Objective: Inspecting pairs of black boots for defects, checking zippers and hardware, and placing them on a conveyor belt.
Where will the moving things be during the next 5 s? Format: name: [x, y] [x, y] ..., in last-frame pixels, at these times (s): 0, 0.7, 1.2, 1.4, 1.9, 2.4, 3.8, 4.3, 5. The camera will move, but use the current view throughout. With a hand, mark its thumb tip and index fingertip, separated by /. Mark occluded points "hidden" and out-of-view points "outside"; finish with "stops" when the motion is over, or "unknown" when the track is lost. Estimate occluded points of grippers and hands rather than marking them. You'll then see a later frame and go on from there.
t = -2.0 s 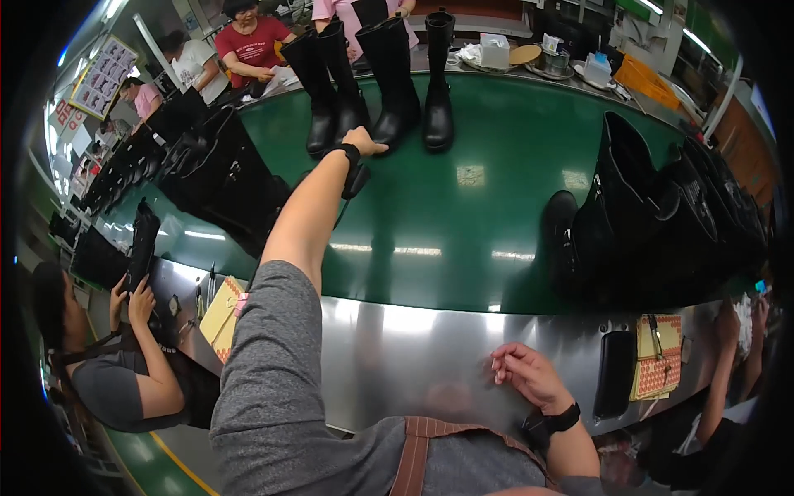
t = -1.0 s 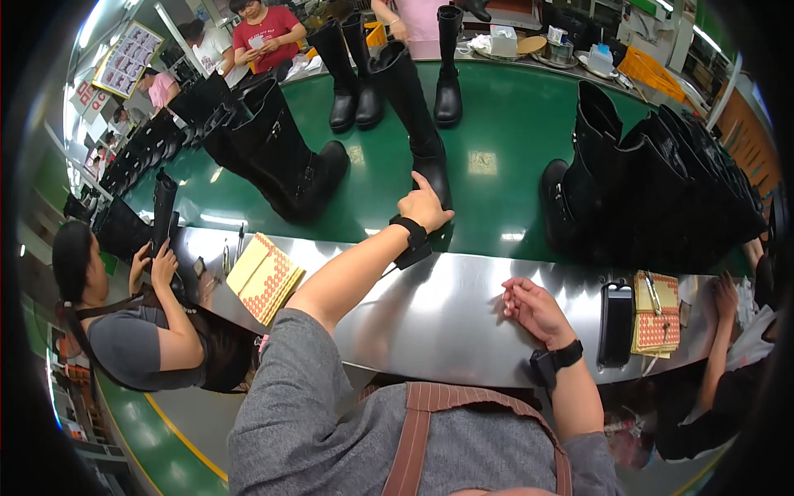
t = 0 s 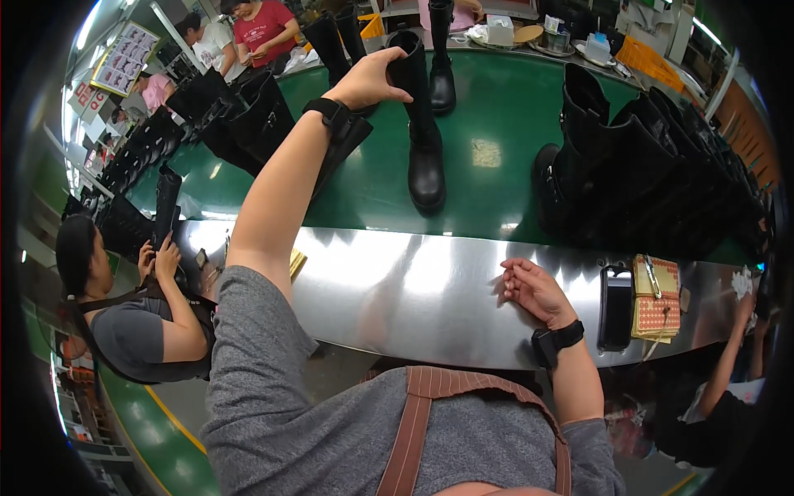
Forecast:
tall black boot: [421, 124] [418, 122] [415, 119] [415, 119] [392, 97] [408, 58] [398, 66] stops
black quilted buckle boot: [576, 159] [576, 159] [576, 159] [576, 159] [576, 159] [576, 159] [576, 159] [550, 156] [410, 222]
black quilted buckle boot: [624, 171] [624, 171] [624, 171] [624, 171] [624, 171] [624, 171] [624, 171] [580, 189] [523, 246]
left hand: [410, 97]/[407, 59] [402, 65]/[392, 68] [385, 81]/[358, 69] [419, 186]/[393, 162] [423, 171]/[402, 156] [410, 121]/[398, 103] [437, 239]/[441, 246] [444, 241]/[447, 244] [447, 297]/[454, 276]
right hand: [516, 268]/[503, 266] [516, 269]/[503, 268] [516, 269]/[503, 268] [511, 270]/[499, 269] [514, 274]/[502, 273] [515, 281]/[503, 280] [605, 151]/[636, 98] [566, 107]/[588, 112] [516, 340]/[600, 277]

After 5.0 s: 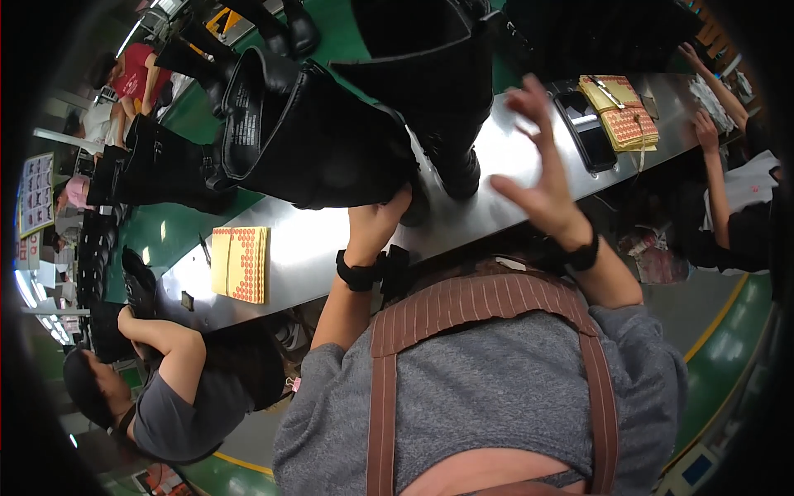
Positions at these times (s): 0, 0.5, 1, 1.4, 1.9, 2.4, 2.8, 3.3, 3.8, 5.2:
black quilted buckle boot: [333, 143] [307, 153] [299, 158] [296, 156] [294, 160] [293, 163] [294, 163] [293, 156] [310, 155] [301, 171]
black quilted buckle boot: [437, 87] [537, 83] [541, 96] stops
left hand: [402, 187]/[398, 165] [348, 177]/[342, 164] [347, 184]/[340, 169] [337, 188]/[338, 173] [338, 187]/[339, 172] [340, 186]/[342, 171] [342, 185]/[336, 169] [340, 183]/[322, 167] [336, 151]/[257, 116] [403, 217]/[383, 197]
right hand: [486, 181]/[536, 83] [526, 116]/[528, 108] [485, 186]/[494, 176] [400, 198]/[390, 181] [401, 191]/[393, 177] [387, 183]/[387, 175] [386, 182]/[385, 177] [440, 164]/[448, 157] [362, 149]/[329, 102] [394, 193]/[411, 201]

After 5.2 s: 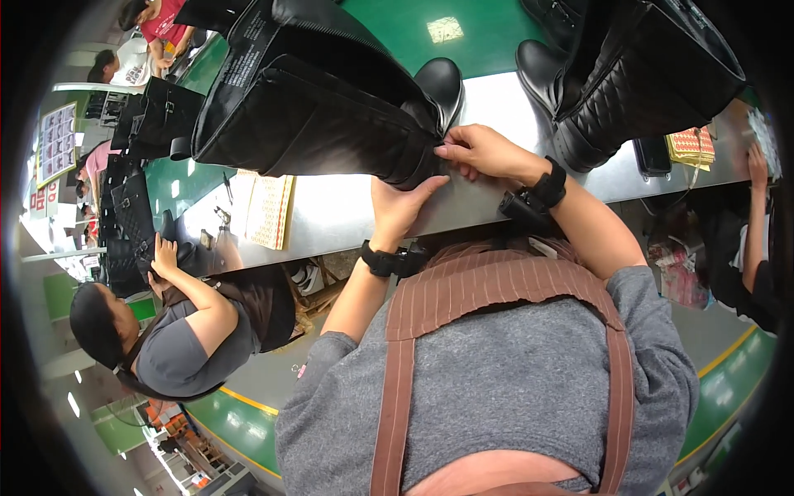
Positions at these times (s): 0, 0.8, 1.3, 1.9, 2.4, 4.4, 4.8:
black quilted buckle boot: [337, 114] [345, 105] [334, 100] [364, 73] [351, 95] [276, 107] [276, 107]
black quilted buckle boot: [623, 89] [623, 89] [623, 89] [623, 89] [623, 89] [565, 31] [551, 24]
left hand: [442, 178]/[425, 153] [431, 169]/[410, 152] [431, 173]/[398, 146] [350, 62]/[310, 16] [438, 157]/[400, 135] [555, 48]/[566, 91] [567, 45]/[580, 79]
right hand: [437, 151]/[453, 162] [423, 118]/[432, 147] [387, 101]/[400, 138] [383, 88]/[391, 121] [388, 38]/[413, 104] [551, 150]/[559, 101] [592, 9]/outside

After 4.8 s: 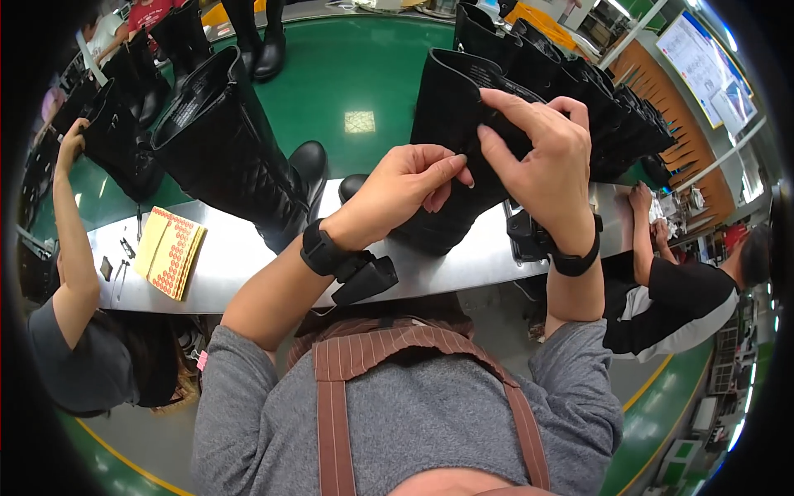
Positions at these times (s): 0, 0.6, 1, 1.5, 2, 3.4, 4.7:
black quilted buckle boot: [242, 159] [242, 159] [242, 159] [248, 161] [235, 190] [231, 204] [251, 198]
black quilted buckle boot: [457, 143] [480, 158] [454, 164] [446, 171] [498, 191] [492, 182] [492, 182]
left hand: [464, 159]/[468, 185] [458, 132]/[471, 171] [355, 242]/[355, 251] [302, 226]/[283, 196] [310, 225]/[304, 202] [337, 265]/[331, 237] [351, 267]/[344, 237]
right hand: [489, 135]/[488, 96] [426, 238]/[436, 214] [425, 249]/[434, 216] [414, 257]/[419, 211] [438, 246]/[441, 226] [397, 252]/[387, 249] [387, 240]/[366, 236]

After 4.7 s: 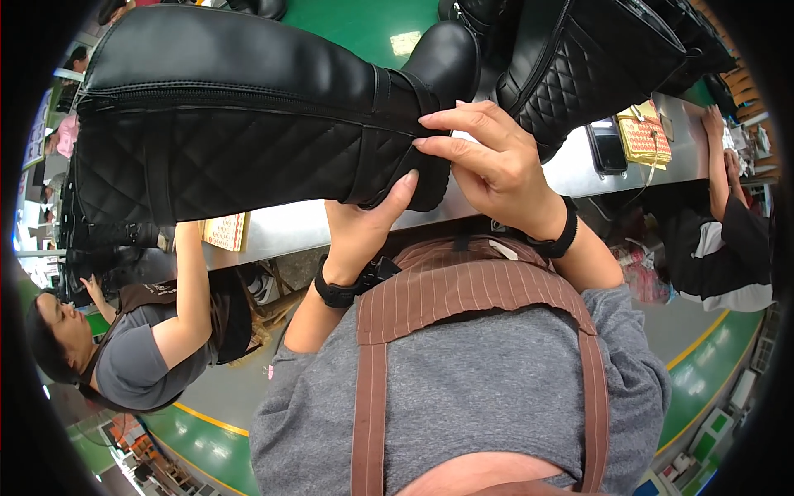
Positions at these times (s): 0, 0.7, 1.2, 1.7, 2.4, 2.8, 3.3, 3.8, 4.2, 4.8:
black quilted buckle boot: [283, 122] [290, 123] [310, 120] [304, 119] [331, 123] [339, 121] [288, 167] [261, 141] [500, 135] [284, 84]
black quilted buckle boot: [581, 74] [581, 74] [581, 74] [581, 74] [561, 112] [563, 109] [593, 146] [338, 195] [404, 61] [346, 65]
left hand: [417, 182]/[405, 148] [419, 179]/[407, 148] [419, 180]/[409, 152] [391, 157]/[380, 135] [382, 152]/[391, 126] [383, 147]/[408, 126] [420, 171]/[411, 144] [397, 204]/[380, 154] [349, 139]/[386, 121] [271, 174]/[310, 139]
right hand: [457, 147]/[431, 143] [462, 151]/[437, 144] [508, 159]/[497, 164] [608, 172]/[613, 150] [534, 138]/[519, 122] [540, 132]/[506, 119] [476, 167]/[479, 133] [479, 75]/[442, 79] [426, 63]/[422, 37] [483, 111]/[425, 110]

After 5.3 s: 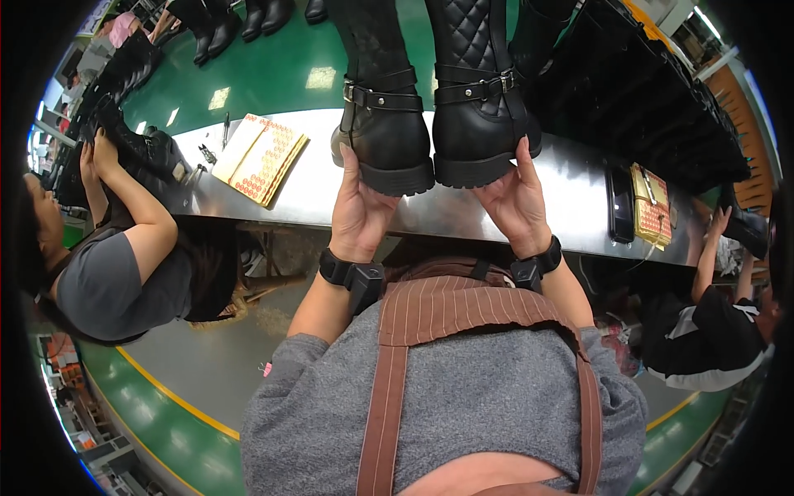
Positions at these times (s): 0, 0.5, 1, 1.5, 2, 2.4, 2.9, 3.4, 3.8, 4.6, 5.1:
black quilted buckle boot: [378, 81] [378, 47] [489, 109] [523, 83] [420, 85] [422, 87] [394, 11] outside outside outside outside
black quilted buckle boot: [475, 74] [480, 53] [454, 77] [428, 103] [493, 69] [342, 76] outside outside outside outside outside
pair of black buckle boots: [546, 60] [546, 60] [546, 60] [546, 60] [546, 60] [546, 60] [546, 60] [546, 60] [546, 60] [546, 60] [497, 27]
left hand: [337, 149]/[375, 132] [352, 163]/[369, 143] [409, 149]/[448, 146] [378, 107]/[373, 98] [454, 165]/[446, 117] [435, 148]/[391, 124] [390, 28]/[379, 26] [426, 3]/outside [420, 20]/[408, 3] [510, 91]/[500, 65] [501, 42]/[486, 32]
right hand: [528, 138]/[486, 128] [524, 160]/[486, 143] [510, 218]/[531, 135] [490, 165]/[502, 119] [470, 171]/[486, 124] [457, 240]/[448, 191] [539, 218]/[542, 216] [533, 241]/[536, 220] [534, 226]/[538, 217] [532, 215]/[535, 213] [529, 213]/[532, 214]

